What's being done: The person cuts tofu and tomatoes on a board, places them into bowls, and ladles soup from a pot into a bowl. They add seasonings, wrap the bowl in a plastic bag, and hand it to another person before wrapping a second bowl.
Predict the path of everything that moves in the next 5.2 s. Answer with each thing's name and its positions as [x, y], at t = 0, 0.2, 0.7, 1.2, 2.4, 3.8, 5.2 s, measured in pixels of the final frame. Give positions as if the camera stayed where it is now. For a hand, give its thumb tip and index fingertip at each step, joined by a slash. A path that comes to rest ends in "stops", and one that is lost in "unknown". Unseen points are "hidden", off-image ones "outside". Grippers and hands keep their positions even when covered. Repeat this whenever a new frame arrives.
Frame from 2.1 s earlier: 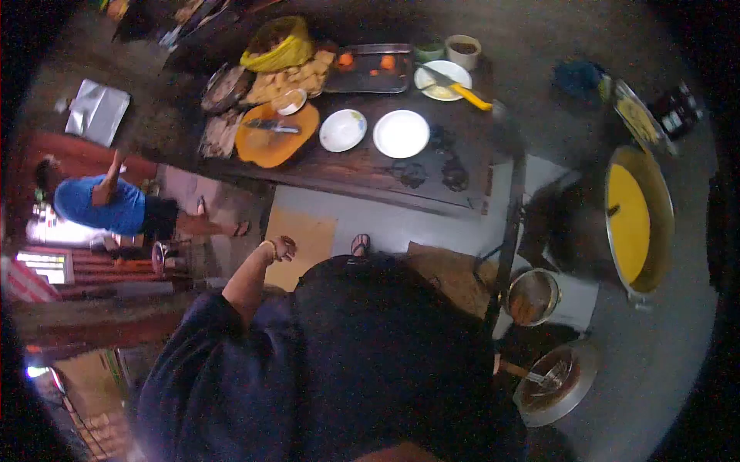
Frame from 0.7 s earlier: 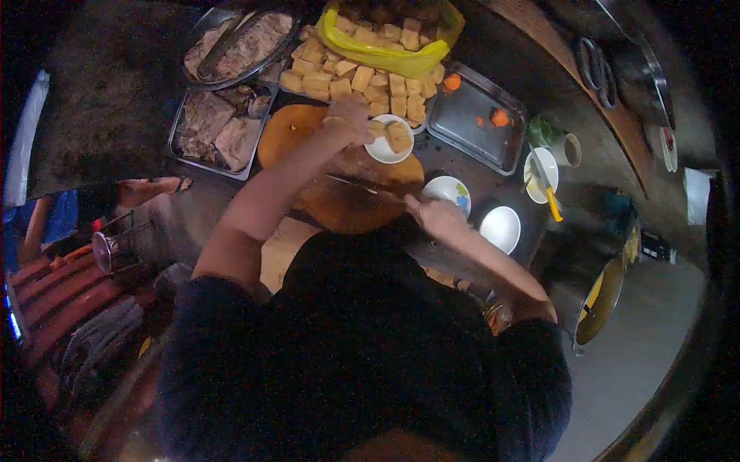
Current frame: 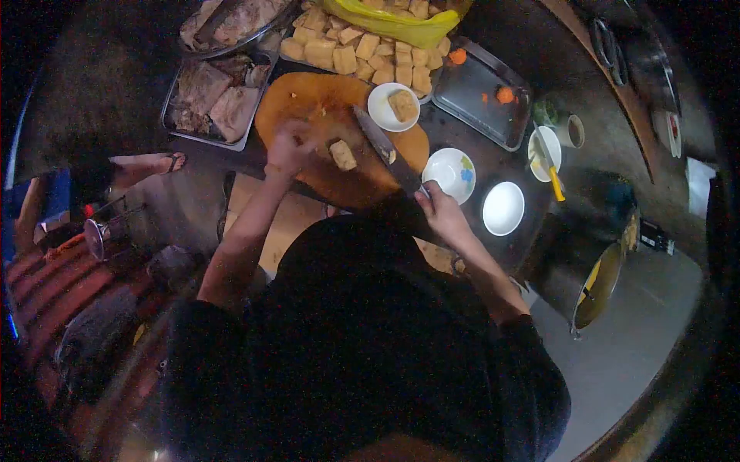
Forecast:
steel kitchen knife: [390, 156] [368, 151] [376, 146] [362, 185] [410, 180] [355, 168] [474, 212]
fried tofu piece: [342, 155] [341, 157] [339, 159] [338, 157] [359, 160] [352, 162] [450, 179]
left hand: [320, 139]/[313, 127] [337, 144]/[318, 117] [264, 89]/[247, 84] [334, 157]/[326, 149] [355, 164]/[373, 136] [346, 184]/[328, 150] [440, 158]/[448, 128]
right hand: [418, 191]/[427, 185] [392, 184]/[397, 182] [389, 171]/[389, 170] [387, 223]/[397, 216] [425, 220]/[431, 211] [379, 200]/[381, 191] [476, 245]/[479, 244]

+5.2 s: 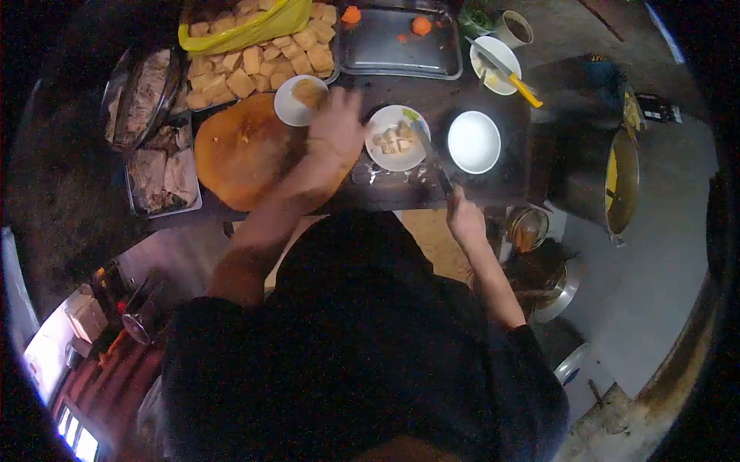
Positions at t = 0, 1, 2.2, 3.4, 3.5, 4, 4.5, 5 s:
steel kitchen knife: [435, 162] [323, 166] [312, 152] [316, 170] [314, 170] [310, 173] [300, 181] [321, 168]
fried tofu piece: [308, 94] [285, 162] [273, 174] [280, 178] stops
left hand: [361, 127]/[353, 93] [273, 164]/[266, 162] [266, 185]/[255, 163] [292, 193]/[260, 165] [291, 192]/[261, 166] [291, 195]/[261, 172] [287, 197]/[257, 176] [283, 193]/[258, 163]
right hand: [452, 196]/[457, 193] [354, 187]/[353, 176] [336, 176]/[342, 171] [345, 198]/[343, 184] [341, 199]/[338, 185] [335, 200]/[333, 189] [325, 205]/[323, 192] [355, 198]/[358, 192]

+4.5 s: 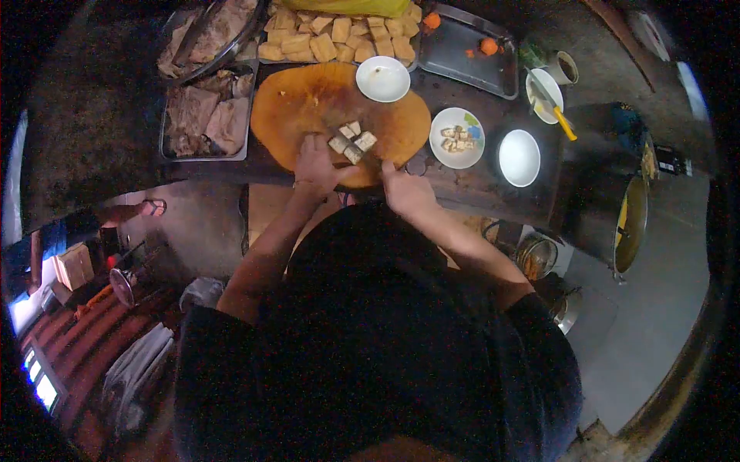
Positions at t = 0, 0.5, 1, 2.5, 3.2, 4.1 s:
steel kitchen knife: [364, 154] [391, 145] [469, 152] [327, 116] stops
fried tofu piece: [351, 142] [354, 143] [449, 137] hidden hidden hidden
orange carrot chunk: [431, 20] [431, 20] [431, 20] [441, 27] [473, 49] [344, 86]
orange carrot chunk: [489, 45] [489, 45] [489, 45] [489, 45] [489, 45] [408, 69]
left hand: [351, 164]/[326, 135] [348, 159]/[333, 123] [437, 149]/[437, 114] [443, 30]/[436, 19] [471, 46]/[468, 41] [358, 85]/[344, 80]
right hand: [393, 178]/[392, 166] [426, 177]/[427, 173] [493, 190]/[490, 183] [538, 222]/[537, 221] [534, 95]/[534, 90] [414, 71]/[406, 54]

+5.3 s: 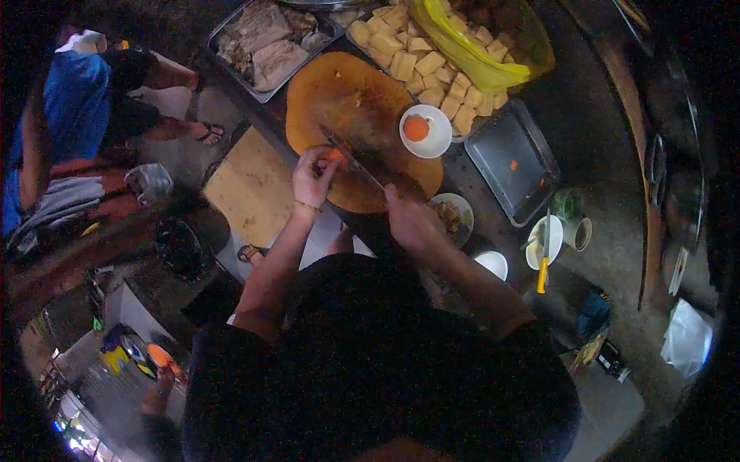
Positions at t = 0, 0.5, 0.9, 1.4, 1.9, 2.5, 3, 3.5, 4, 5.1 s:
steel kitchen knife: [358, 166] [351, 156] [384, 159] [459, 167] [455, 181] [373, 182] [364, 186] [362, 176] [404, 150] [435, 144]
orange carrot chunk: [331, 158] [338, 153] [347, 152] [381, 128] [377, 134] [373, 141] [373, 141] [373, 141] [373, 141] [366, 137]
orange carrot chunk: [416, 128] [416, 128] [416, 128] [416, 128] [418, 123] [342, 162] [338, 162] [343, 158] [350, 159] hidden
left hand: [336, 158]/[329, 149] [342, 163]/[330, 146] [358, 154]/[345, 133] [397, 150]/[388, 116] [417, 130]/[417, 102] [345, 173]/[336, 152] [336, 170]/[330, 156] [345, 164]/[336, 151] [355, 168]/[341, 142] [459, 335]/[537, 306]
right hand: [393, 204]/[394, 196] [375, 196]/[379, 189] [401, 200]/[409, 192] [465, 212]/[473, 205] [462, 227]/[471, 211] [396, 226]/[404, 218] [387, 222]/[392, 214] [381, 210]/[389, 204] [410, 191]/[416, 183] [372, 145]/[369, 124]

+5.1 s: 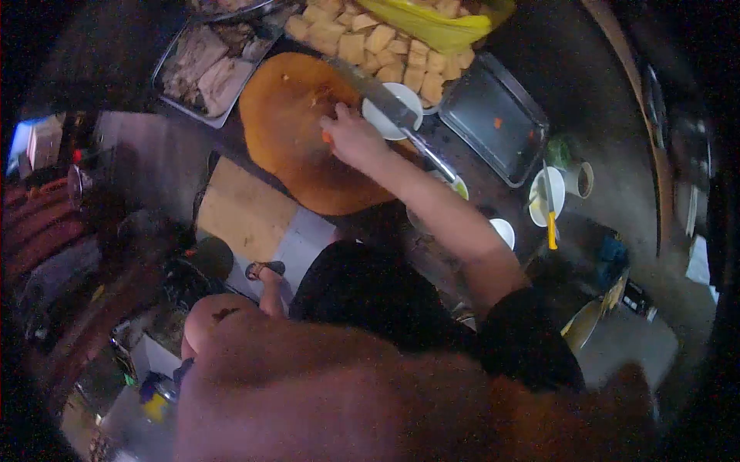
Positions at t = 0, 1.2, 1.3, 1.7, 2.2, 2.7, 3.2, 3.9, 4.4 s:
orange carrot chunk: [328, 136] [476, 389] [478, 394] hidden hidden hidden hidden hidden hidden
orange carrot chunk: hidden [495, 363] [495, 369] [470, 405] hidden hidden hidden hidden hidden
large plain white bowl: [499, 236] [499, 236] [499, 236] [499, 236] [499, 236] [499, 236] [499, 236] [474, 231] [492, 255]
long metal ladle: hidden [555, 340] [555, 340] [555, 340] [555, 340] [555, 340] [555, 340] [569, 333] [569, 374]
left hand: [448, 374]/[532, 360] [492, 367]/[495, 363] [491, 372]/[495, 370] [471, 408]/[483, 409] [475, 359]/[480, 353] [412, 357]/[420, 348] [395, 289]/[391, 263] [458, 242]/[449, 234] [476, 265]/[469, 255]
right hand: [338, 142]/[328, 121] [473, 386]/[476, 385] [475, 383]/[480, 382] [469, 400]/[470, 398] [457, 394]/[456, 398] [485, 377]/[490, 363] [560, 356]/[567, 359] [591, 334]/[589, 334] [583, 402]/[577, 400]

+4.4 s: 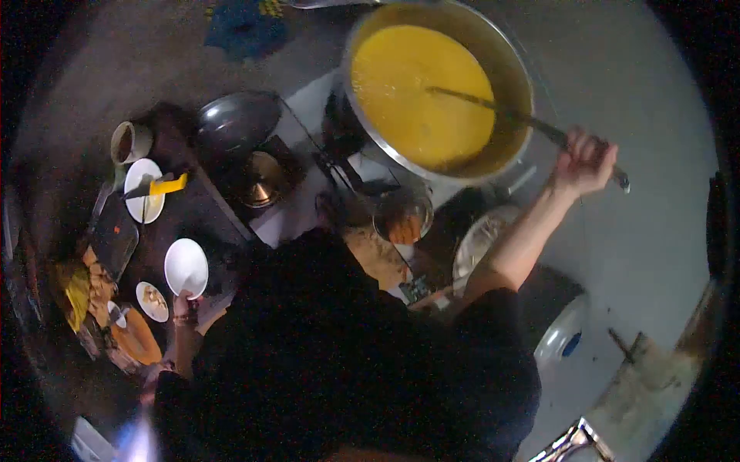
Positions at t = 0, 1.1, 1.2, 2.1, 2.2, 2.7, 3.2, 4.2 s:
large plain white bowl: [186, 268] [174, 285] [167, 282] [229, 226] [230, 226] [235, 221] [260, 208] [406, 107]
long metal ladle: [520, 119] [349, 79] stops
metal spoon: [145, 208] [149, 176] [144, 178] [484, 137] [481, 138] [474, 150] [464, 156] [463, 100]
left hand: [189, 289]/[193, 281] [174, 306]/[179, 296] [167, 301]/[174, 291] [211, 245]/[213, 235] [212, 244]/[214, 234] [216, 242]/[216, 231] [235, 227]/[238, 211] [376, 116]/[374, 101]
right hand: [608, 141]/[589, 153] [157, 170]/[161, 162] [149, 176]/[151, 168] [506, 140]/[505, 142] [500, 140]/[499, 142] [494, 142]/[489, 138] [491, 142]/[489, 145] [510, 105]/[502, 99]

